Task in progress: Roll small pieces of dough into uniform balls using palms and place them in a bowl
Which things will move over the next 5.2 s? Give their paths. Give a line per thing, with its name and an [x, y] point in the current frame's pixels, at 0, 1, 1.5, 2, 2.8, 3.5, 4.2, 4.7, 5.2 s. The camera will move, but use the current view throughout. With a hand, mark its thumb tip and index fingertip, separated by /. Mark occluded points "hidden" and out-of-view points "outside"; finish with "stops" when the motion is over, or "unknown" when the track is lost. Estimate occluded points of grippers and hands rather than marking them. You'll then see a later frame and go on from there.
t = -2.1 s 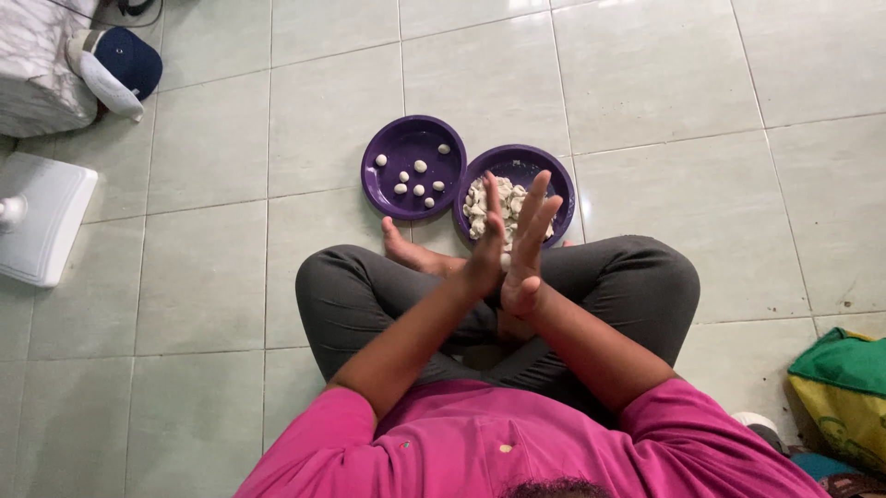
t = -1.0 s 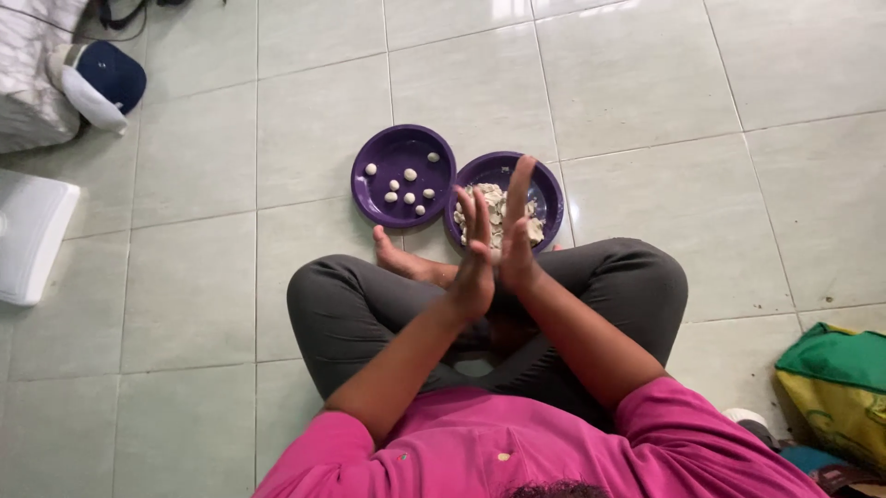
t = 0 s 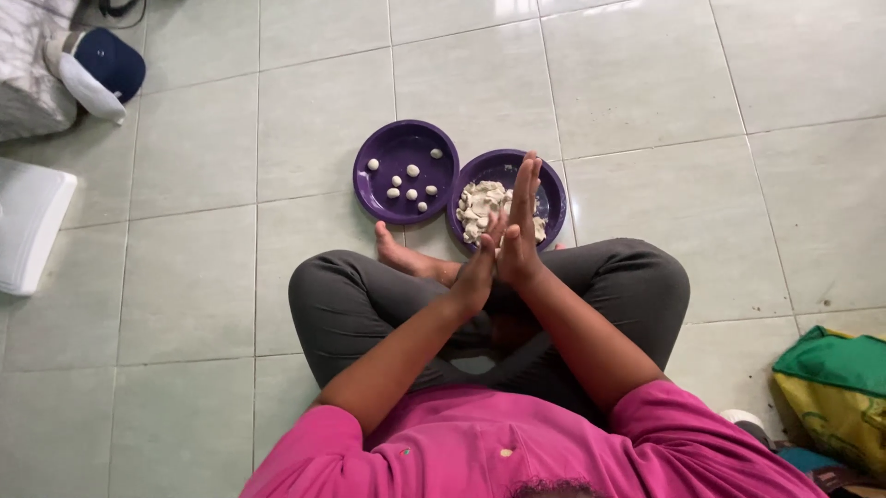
small white dough ball: [462, 225] [412, 184] [399, 170] [396, 171] stops
left hand: [492, 235]/[505, 214] [404, 184]/[405, 175] [387, 160]/[388, 154] [399, 163]/[403, 167] [415, 174]/[397, 146] [516, 227]/[517, 190] [510, 225]/[508, 190] [509, 220]/[507, 183] [508, 209]/[497, 186]
right hand: [516, 237]/[526, 162] [408, 229]/[407, 196] [369, 161]/[382, 140] [377, 165]/[382, 151] [444, 199]/[452, 162] [533, 211]/[547, 178] [524, 219]/[536, 178] [525, 218]/[535, 188] [530, 213]/[534, 188]

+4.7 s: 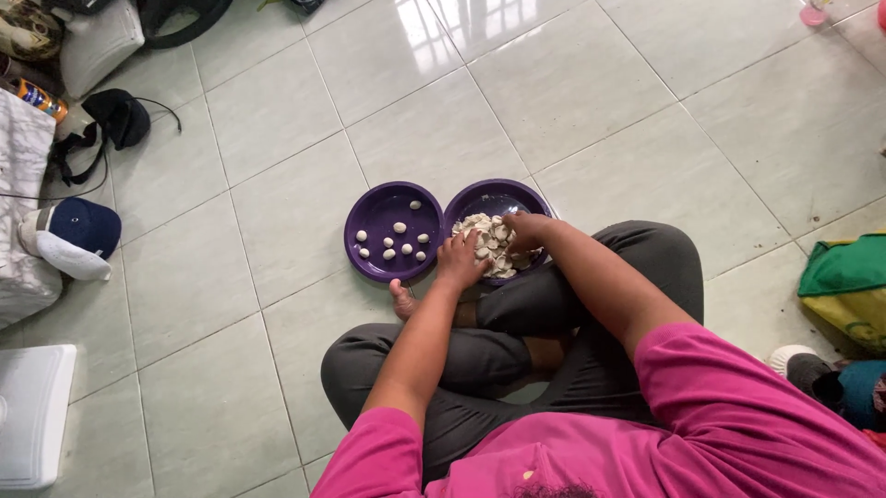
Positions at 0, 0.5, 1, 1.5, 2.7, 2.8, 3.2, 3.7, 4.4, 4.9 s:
left hand: [490, 263]/[475, 229] [485, 253]/[467, 235] [478, 251]/[472, 246] [480, 253]/[473, 247] [475, 247]/[473, 242] [474, 243]/[471, 239] [489, 238]/[484, 235] [489, 245]/[483, 230] stops
right hand: [503, 255]/[502, 224] [507, 249]/[502, 224] [506, 251]/[500, 226] [506, 254]/[496, 220] [500, 246]/[486, 225] [497, 247]/[485, 227] [489, 245]/[486, 233] [497, 243]/[501, 239] [501, 240]/[496, 233] [508, 244]/[498, 243]

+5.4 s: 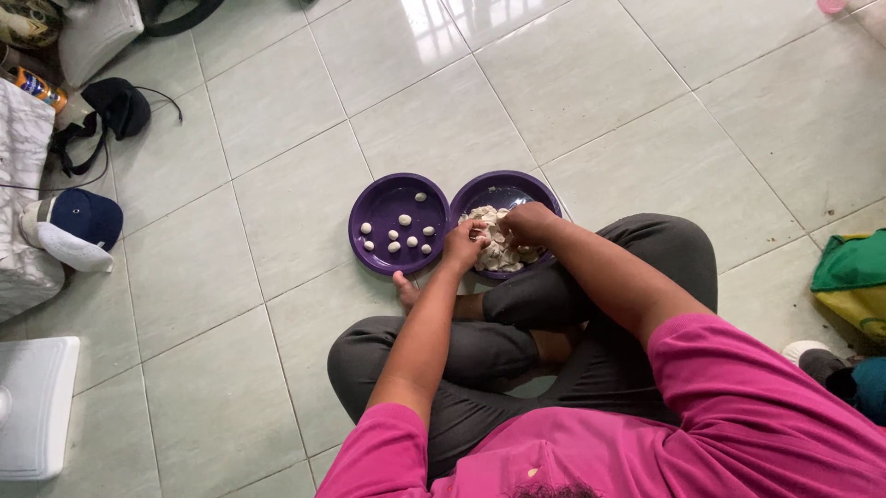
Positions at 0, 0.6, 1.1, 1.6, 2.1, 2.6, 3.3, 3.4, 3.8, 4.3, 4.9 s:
small white dough piece: [476, 234] [480, 237] [471, 234] [451, 252] [455, 280] [485, 275] hidden hidden hidden hidden hidden
left hand: [488, 237]/[486, 221] [491, 246]/[487, 232] [487, 238]/[478, 224] [465, 253]/[450, 240] [455, 275]/[440, 273] [449, 244]/[455, 226] [505, 262]/[476, 232] [507, 262]/[469, 239] [506, 258]/[474, 231] [505, 247]/[480, 216] [499, 242]/[470, 199]
right hand: [510, 244]/[505, 236] [509, 245]/[508, 237] [497, 244]/[489, 224] [459, 266]/[458, 255] [457, 287]/[457, 277] [473, 283]/[476, 276] [534, 256]/[506, 184] [526, 267]/[502, 191] [549, 254]/[512, 196] [561, 223]/[529, 184] [569, 245]/[542, 188]

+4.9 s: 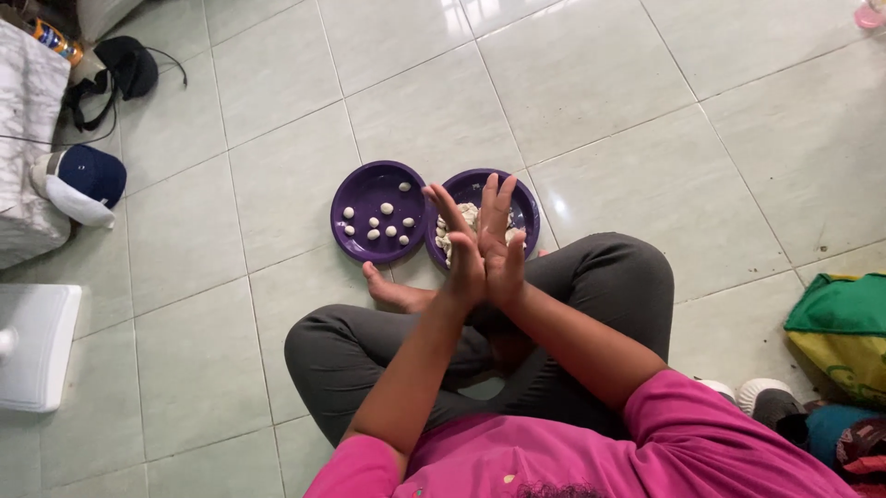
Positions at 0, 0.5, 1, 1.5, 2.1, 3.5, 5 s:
left hand: [455, 235]/[437, 190] [484, 227]/[445, 180] [512, 232]/[469, 179] [484, 239]/[451, 190] [465, 234]/[441, 204] [500, 225]/[468, 179] [462, 241]/[449, 210]
right hand: [522, 245]/[508, 185] [521, 235]/[516, 183] [531, 232]/[528, 171] [509, 240]/[506, 183] [507, 245]/[497, 187] [517, 234]/[506, 179] [519, 232]/[508, 177]

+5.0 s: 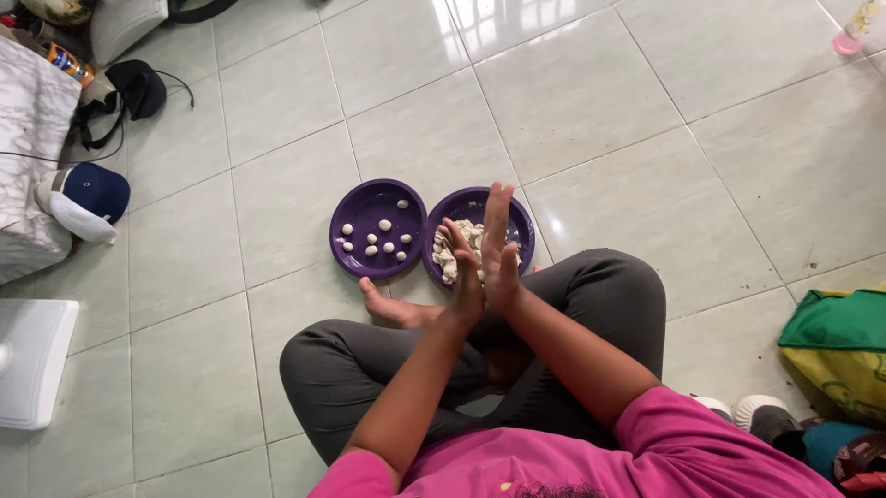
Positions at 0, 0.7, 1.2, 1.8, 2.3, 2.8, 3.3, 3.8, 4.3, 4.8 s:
left hand: [460, 249]/[448, 219] [492, 278]/[454, 215] [461, 250]/[445, 208] [485, 269]/[452, 213] [487, 261]/[444, 218] [450, 300]/[410, 258] [493, 278]/[452, 217] [503, 285]/[457, 226] [532, 277]/[486, 217] [514, 294]/[496, 221]
right hand: [514, 240]/[505, 187] [520, 226]/[510, 181] [527, 242]/[520, 183] [523, 258]/[515, 192] [505, 271]/[495, 205] [496, 304]/[496, 218] [516, 289]/[515, 209] [520, 270]/[518, 191] [529, 274]/[523, 196] [533, 262]/[526, 187]

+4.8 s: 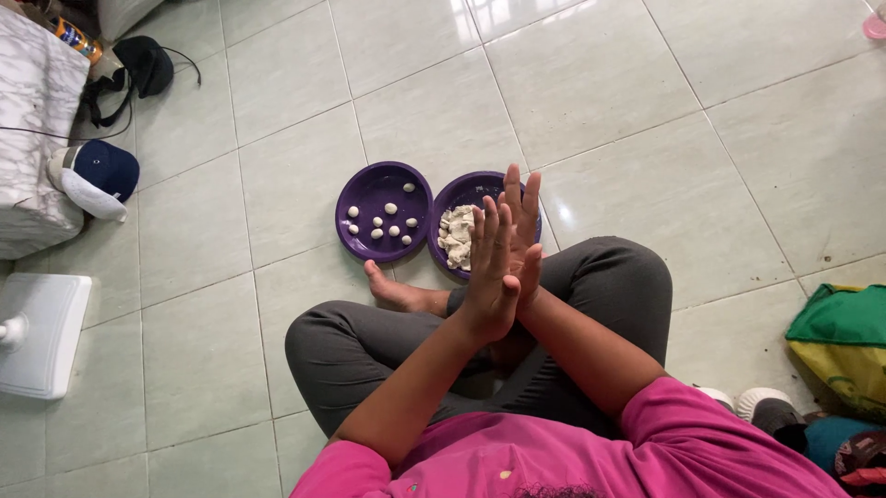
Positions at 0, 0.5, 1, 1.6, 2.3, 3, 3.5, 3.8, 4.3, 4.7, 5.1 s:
small white dough piece: hidden hidden hidden hidden hidden hidden [511, 272] [504, 275] [487, 273] [494, 272] [482, 277]
left hand: [519, 284]/[504, 208] [501, 282]/[490, 212] [480, 249]/[457, 205] [438, 232]/[431, 175] [477, 254]/[430, 194] [499, 247]/[470, 190] [514, 282]/[506, 227] [511, 287]/[494, 226] [476, 271]/[456, 218] [479, 288]/[467, 213] [368, 253]/[431, 186]
right hand: [540, 251]/[536, 173] [537, 253]/[531, 172] [529, 258]/[508, 176] [505, 260]/[488, 199] [508, 258]/[490, 198] [511, 243]/[521, 170] [570, 221]/[565, 156] [552, 238]/[551, 162] [517, 267]/[515, 181] [530, 267]/[522, 177] [526, 283]/[514, 199]

